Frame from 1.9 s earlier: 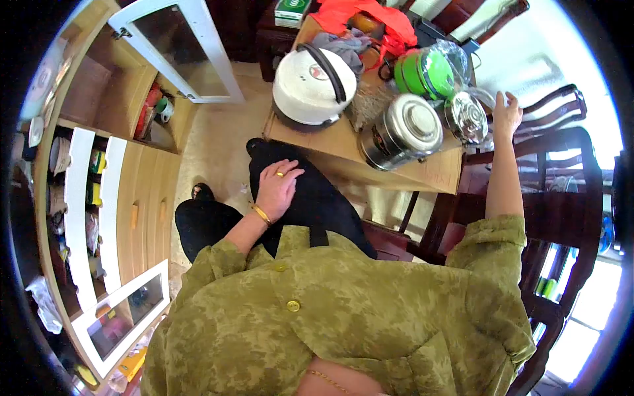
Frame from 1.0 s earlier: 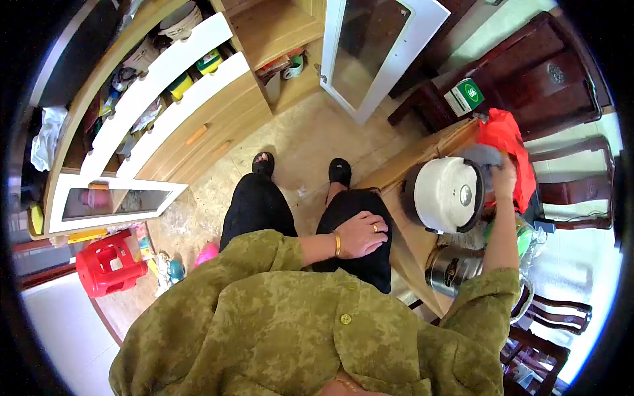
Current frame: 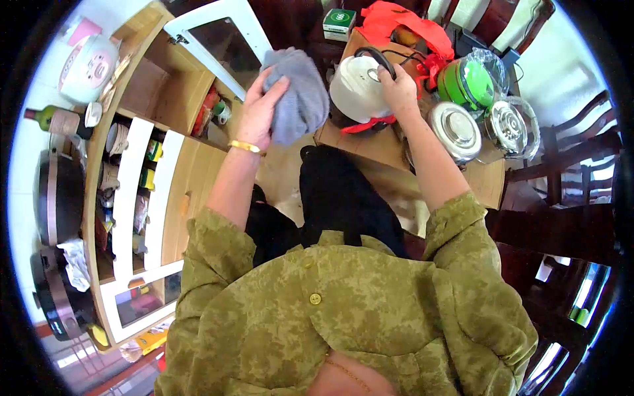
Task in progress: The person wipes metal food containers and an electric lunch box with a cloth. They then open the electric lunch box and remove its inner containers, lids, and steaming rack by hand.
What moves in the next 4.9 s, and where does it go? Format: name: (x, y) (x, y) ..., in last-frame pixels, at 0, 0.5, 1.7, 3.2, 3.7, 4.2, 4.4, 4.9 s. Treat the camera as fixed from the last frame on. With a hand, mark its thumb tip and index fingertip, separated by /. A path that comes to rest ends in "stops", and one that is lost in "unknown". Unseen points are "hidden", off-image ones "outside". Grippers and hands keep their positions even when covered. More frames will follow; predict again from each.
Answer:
grey cloth: (298, 94) (347, 82) (340, 137) (454, 119) (453, 150) (483, 177) (498, 178) (478, 149)
steel food container with wire handle: (448, 134) (448, 134) (448, 134) (442, 148) (461, 134) (462, 127) (462, 127) (456, 132)
left hand: (285, 76)/(286, 66) (342, 94)/(341, 75) (327, 120)/(318, 102) (451, 105)/(446, 94) (450, 141)/(442, 130) (481, 162)/(481, 151) (492, 193)/(497, 161) (453, 156)/(453, 106)
right hand: (372, 74)/(381, 69) (369, 85)/(377, 79) (372, 81)/(378, 77) (473, 131)/(474, 120) (478, 138)/(478, 127) (498, 151)/(493, 143) (496, 152)/(485, 142) (490, 134)/(493, 125)

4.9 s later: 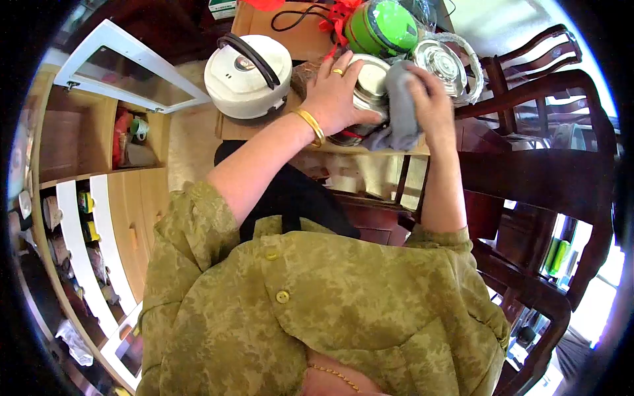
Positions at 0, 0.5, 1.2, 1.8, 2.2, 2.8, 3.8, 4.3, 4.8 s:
grey cloth: (400, 107) (385, 135) (399, 108) (375, 145) (357, 145) (411, 120) (401, 108) (392, 117) (372, 131)
left hand: (371, 118)/(359, 59) (368, 125)/(354, 63) (368, 121)/(350, 63) (366, 123)/(350, 66) (359, 119)/(355, 64) (368, 126)/(344, 58) (370, 120)/(333, 61) stops
right hand: (416, 83)/(418, 72) (390, 117)/(394, 99) (388, 73)/(373, 54) (386, 121)/(391, 92) (376, 125)/(363, 100) (429, 85)/(417, 59) (391, 54)/(378, 54) (373, 59)/(358, 52) (361, 73)/(348, 68)

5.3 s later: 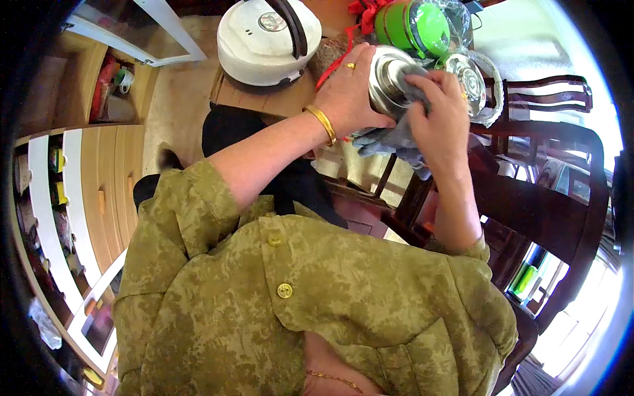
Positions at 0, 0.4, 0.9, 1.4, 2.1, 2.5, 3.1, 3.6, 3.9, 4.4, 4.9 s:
grey cloth: (398, 134) (395, 135) (384, 137) (413, 130) (396, 147) (401, 169) (395, 131) (358, 66) (330, 93) (342, 129) (349, 101)
steel food container with wire handle: (392, 81) (398, 81) (390, 80) (396, 83) (402, 86) (404, 90) (416, 77) (392, 91) (394, 92) stops
left hand: (388, 119)/(373, 48) (392, 122)/(377, 48) (390, 120)/(372, 47) (390, 122)/(375, 48) (391, 123)/(377, 48) (385, 127)/(376, 46) (388, 129)/(385, 113) (377, 33)/outside (366, 42)/(389, 38) (366, 83)/(375, 73) (368, 56)/(382, 44)
right hand: (416, 103)/(409, 82) (422, 118)/(408, 101) (414, 97)/(403, 75) (427, 71)/(414, 57) (419, 136)/(408, 118) (441, 164)/(447, 140) (445, 95)/(432, 73) (379, 100)/(421, 51) (381, 107)/(418, 52) stops

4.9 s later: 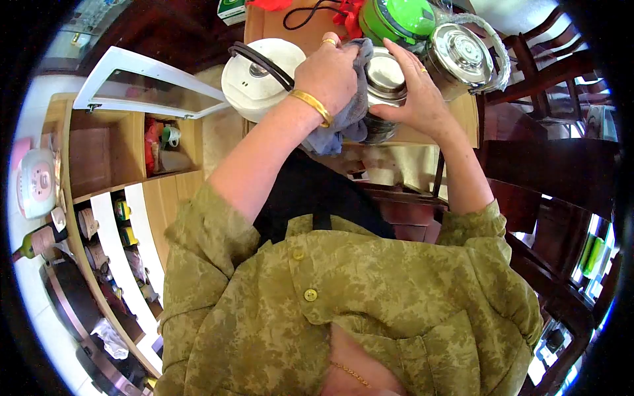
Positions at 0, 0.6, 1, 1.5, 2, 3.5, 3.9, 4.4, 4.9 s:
grey cloth: (345, 114) (363, 164) (409, 116) (398, 95) (410, 91) (377, 139) (338, 139) (367, 112) (375, 114)
steel food container with wire handle: (382, 89) (372, 82) (359, 85) (371, 104) (362, 84) (371, 86) (373, 68) (356, 91) (356, 93)
left hand: (343, 67)/(353, 50) (355, 134)/(368, 107) (408, 132)/(410, 101) (372, 121)/(374, 109) (370, 119)/(376, 107) (375, 119)/(340, 55) (369, 110)/(342, 58) (365, 111)/(341, 56) (371, 118)/(339, 59)
right hand: (373, 109)/(386, 42) (383, 111)/(385, 48) (408, 134)/(428, 79) (353, 59)/(339, 48) (388, 51)/(376, 42) (387, 114)/(397, 110) (346, 100)/(347, 87) (363, 75)/(367, 64) (366, 63)/(369, 52)

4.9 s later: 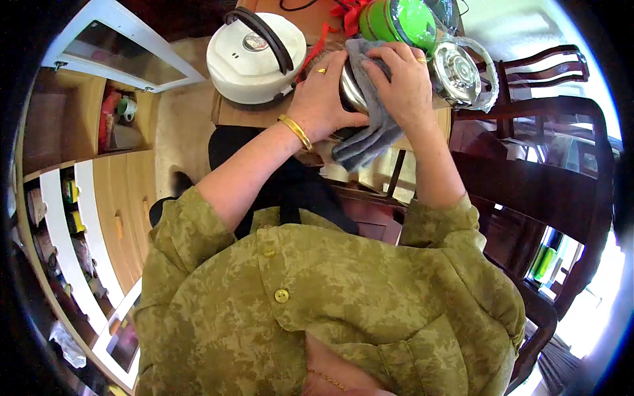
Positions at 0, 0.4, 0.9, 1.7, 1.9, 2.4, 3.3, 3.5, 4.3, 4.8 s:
grey cloth: (372, 114) (388, 108) (393, 112) (380, 135) (378, 128) (380, 144) (400, 140) (425, 125) (429, 166) (409, 97)
steel food container with wire handle: (355, 89) (362, 84) (362, 81) (361, 88) (368, 90) (365, 94) (382, 99) (385, 93) (370, 109) (357, 119)
left hand: (365, 116)/(347, 51) (363, 117)/(348, 52) (365, 117)/(346, 51) (366, 122)/(345, 52) (367, 122)/(344, 51) (361, 66)/(342, 45) (375, 107)/(370, 87) (388, 142)/(371, 125) (337, 158)/(340, 149) (346, 163)/(329, 151)
right hand: (377, 63)/(382, 53) (388, 73)/(388, 64) (403, 63)/(405, 65) (411, 92)/(424, 78) (389, 122)/(408, 110) (406, 132)/(401, 123) (430, 125)/(423, 115) (451, 105)/(449, 91) (455, 110)/(456, 96) (343, 66)/(350, 57)

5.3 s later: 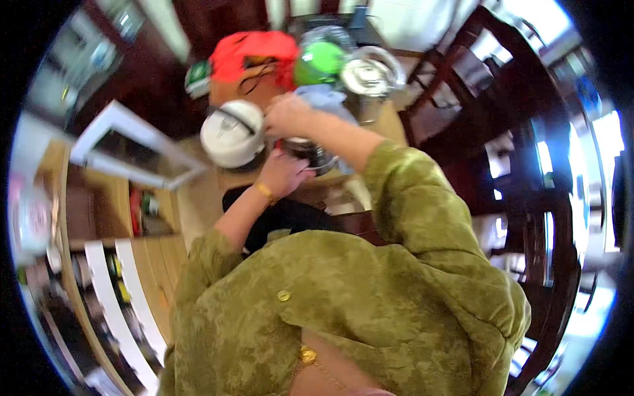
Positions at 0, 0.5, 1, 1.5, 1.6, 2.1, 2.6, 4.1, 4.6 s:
grey cloth: (325, 103) (341, 124) (355, 154) (360, 151) (359, 150) (331, 150) (324, 174) (292, 150) (264, 161)
white electric lunch box with black handle: (234, 134) (234, 134) (234, 134) (234, 134) (234, 134) (234, 134) (234, 134) (235, 138) (242, 148)
steel food container with wire handle: (307, 148) (295, 128) (301, 144) (336, 124) (347, 118) (343, 112) (335, 118) (261, 126) (261, 126)
left hand: (311, 174)/(299, 172) (316, 173)/(302, 172) (327, 127)/(313, 130) (310, 84)/(306, 90) (308, 79)/(305, 84) (283, 84)/(285, 91) (276, 94)/(281, 100) (221, 127)/(218, 127) (220, 135)/(208, 134)
right hand: (272, 129)/(276, 123) (299, 94)/(306, 92) (367, 118)/(355, 122) (383, 125)/(373, 127) (383, 122)/(372, 124) (346, 126)/(345, 121) (298, 173)/(297, 160) (294, 115)/(290, 104) (235, 128)/(230, 118)

